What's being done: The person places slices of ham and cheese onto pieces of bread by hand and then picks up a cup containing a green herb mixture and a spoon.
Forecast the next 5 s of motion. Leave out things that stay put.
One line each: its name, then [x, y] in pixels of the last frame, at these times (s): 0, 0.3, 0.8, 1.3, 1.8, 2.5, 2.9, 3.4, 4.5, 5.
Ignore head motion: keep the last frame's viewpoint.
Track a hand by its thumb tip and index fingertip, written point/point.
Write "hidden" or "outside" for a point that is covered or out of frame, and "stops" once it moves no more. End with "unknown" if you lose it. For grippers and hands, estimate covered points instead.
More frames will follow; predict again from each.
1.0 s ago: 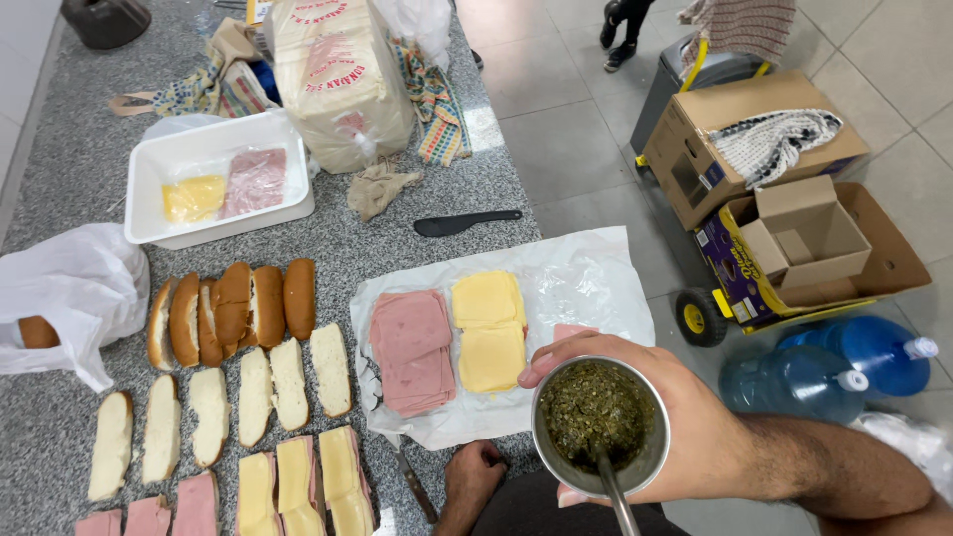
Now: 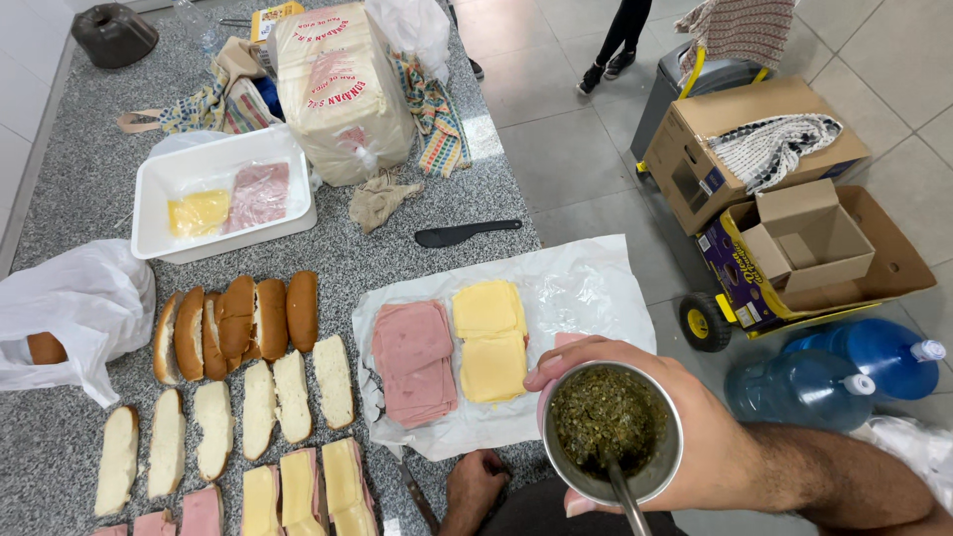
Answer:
pink metal cup of green herbs with metal straw: [610, 435] [610, 453] [594, 470] [587, 470] [609, 475] [598, 442] [598, 436] [608, 463] [674, 502] outside
right hand: [573, 522]/[550, 387] outside/[548, 401] outside/[534, 414] outside/[533, 413] outside/[544, 420] [567, 530]/[541, 406] [568, 526]/[538, 398] [637, 519]/[549, 412] outside/[602, 431] outside/[686, 504]

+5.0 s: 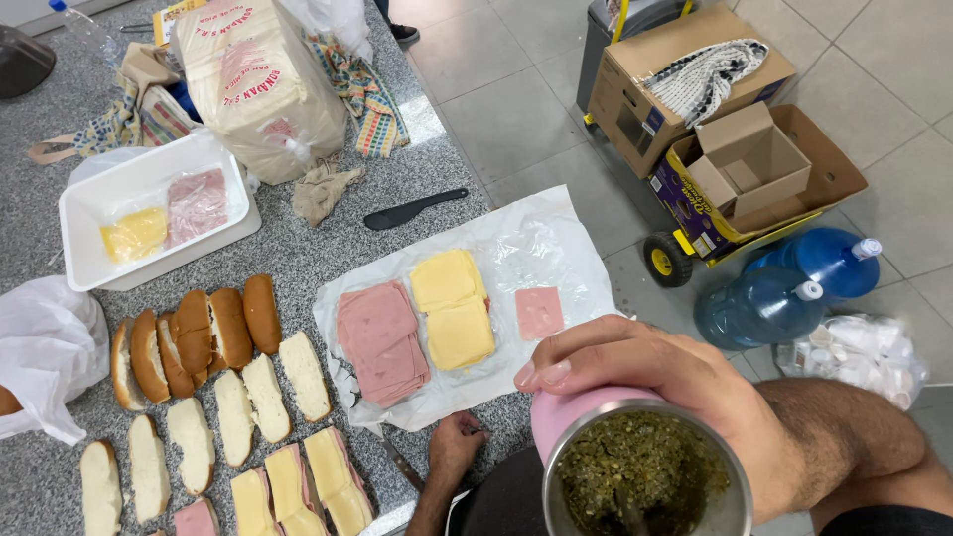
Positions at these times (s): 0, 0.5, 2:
pink metal cup of green herbs with metal straw: [640, 469] [771, 534] outside
left hand: [488, 444]/[479, 438] [494, 451]/[487, 451] [744, 496]/[749, 486]
right hand: [656, 516]/[565, 396] outside/[685, 430] outside

